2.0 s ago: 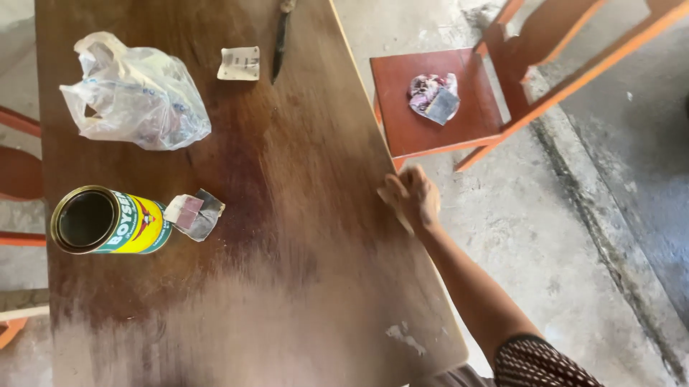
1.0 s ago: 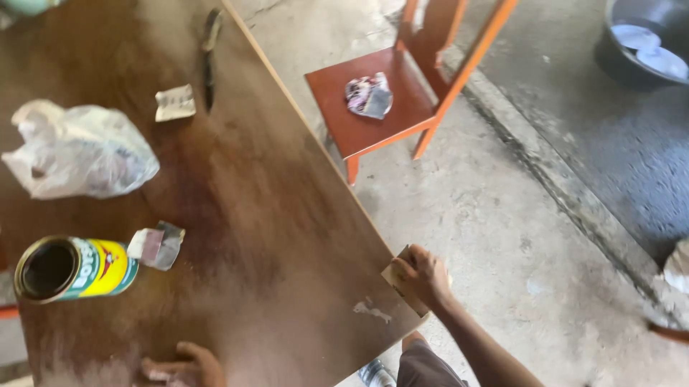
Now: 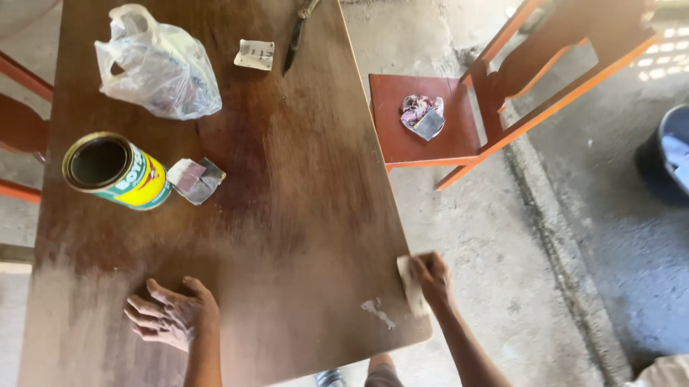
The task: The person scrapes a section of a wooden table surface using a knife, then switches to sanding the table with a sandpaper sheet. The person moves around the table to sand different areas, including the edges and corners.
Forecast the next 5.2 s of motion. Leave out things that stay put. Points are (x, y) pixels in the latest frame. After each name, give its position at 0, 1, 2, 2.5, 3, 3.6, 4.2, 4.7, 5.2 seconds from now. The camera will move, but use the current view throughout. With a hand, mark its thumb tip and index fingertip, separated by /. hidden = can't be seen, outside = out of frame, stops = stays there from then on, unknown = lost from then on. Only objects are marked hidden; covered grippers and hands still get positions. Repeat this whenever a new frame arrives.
brown sandpaper sheet: (412, 284) (376, 166) (396, 196) (379, 167) (382, 183) (375, 163) (374, 168) (382, 179) (380, 166)
right hand: (414, 258)/(417, 265) (376, 147)/(388, 153) (386, 180)/(394, 182) (373, 152)/(384, 157) (375, 161)/(382, 162) (368, 144)/(376, 145) (371, 148)/(384, 151) (374, 158)/(384, 159) (366, 154)/(378, 157)

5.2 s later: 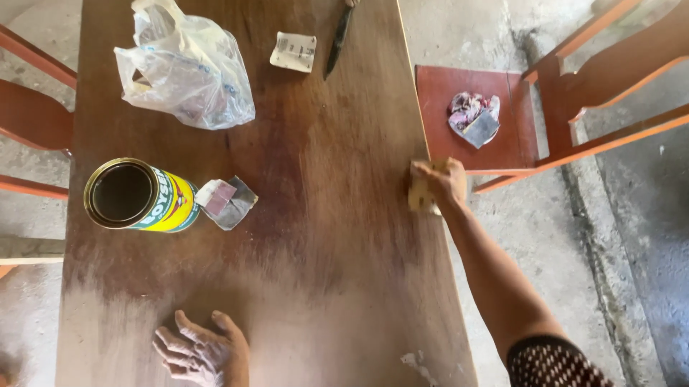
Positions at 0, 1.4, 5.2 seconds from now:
brown sandpaper sheet: (424, 187) (421, 213) (452, 300)
right hand: (410, 174)/(421, 176) (418, 193)/(432, 197) (453, 263)/(454, 264)

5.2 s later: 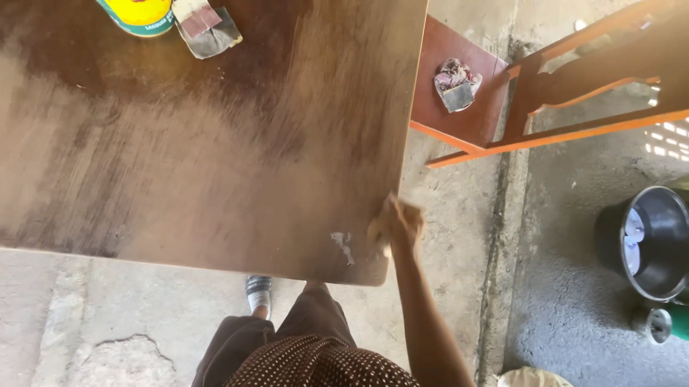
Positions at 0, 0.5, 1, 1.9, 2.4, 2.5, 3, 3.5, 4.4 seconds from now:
brown sandpaper sheet: (382, 228) (382, 223) (383, 239) (384, 210) (390, 166) (390, 162) (394, 204) (399, 187) (400, 176)
right hand: (395, 193)/(394, 197) (395, 193)/(396, 196) (393, 206)/(395, 208) (396, 181)/(396, 184) (401, 143)/(402, 151) (405, 140)/(405, 150) (399, 185)/(401, 195) (405, 172)/(406, 182) (415, 159)/(414, 166)

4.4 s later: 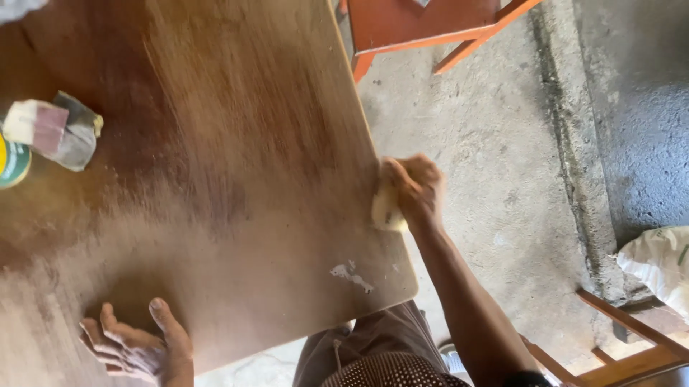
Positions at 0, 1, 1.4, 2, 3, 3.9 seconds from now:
brown sandpaper sheet: (389, 199) (365, 193) (369, 186) (383, 219) (369, 190) outside
left hand: (156, 297)/(107, 310) (161, 295)/(106, 306) (162, 300)/(107, 311) (162, 299)/(108, 308) (213, 319)/(163, 309) outside
right hand: (396, 174)/(399, 180) (358, 174)/(374, 185) (362, 165)/(375, 174) (375, 191)/(392, 197) (364, 158)/(368, 166) (524, 349)/(450, 364)

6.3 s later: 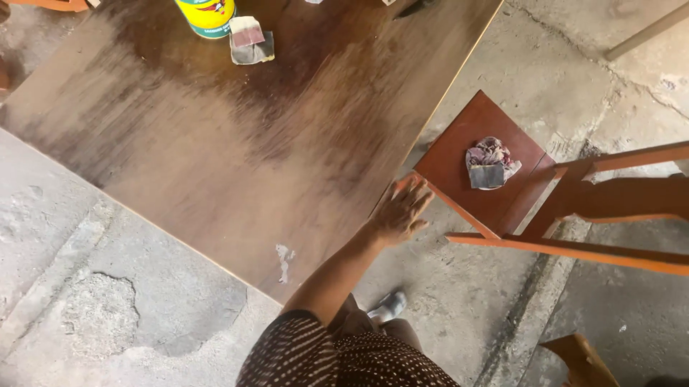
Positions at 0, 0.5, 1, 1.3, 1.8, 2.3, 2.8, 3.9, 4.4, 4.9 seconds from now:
brown sandpaper sheet: hidden hidden (546, 180) (528, 178) (456, 183) (315, 190) (297, 185) (295, 194) (295, 190) (297, 199)
dark-bladed knife: (412, 8) (412, 8) (412, 8) (412, 8) (412, 8) (412, 8) outside (333, 175) (331, 167) (327, 181)
left hand: (421, 213)/(420, 180) (334, 94)/(295, 85) (499, 125)/(477, 100) (415, 146)/(388, 129) (432, 186)/(438, 190) (315, 196)/(309, 205) (357, 207)/(319, 202) (359, 205)/(322, 198) (362, 211)/(321, 196) (368, 199)/(320, 195)

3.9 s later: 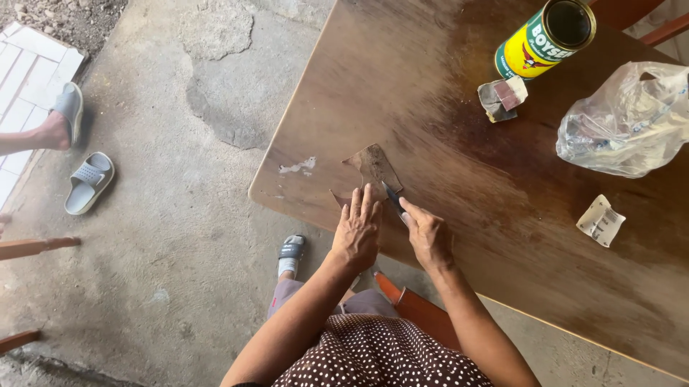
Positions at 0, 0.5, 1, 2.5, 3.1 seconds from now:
brown sandpaper sheet: (377, 174) (380, 174) (373, 177) (384, 191) (382, 187)
left hand: (375, 239)/(376, 201) (369, 243)/(378, 200) (383, 248)/(379, 199) (366, 237)/(368, 186) (368, 236)/(367, 184)
right hand: (405, 217)/(404, 199) (410, 212)/(411, 196) (396, 204)/(396, 189) (402, 205)/(404, 190) (393, 201)/(393, 186)

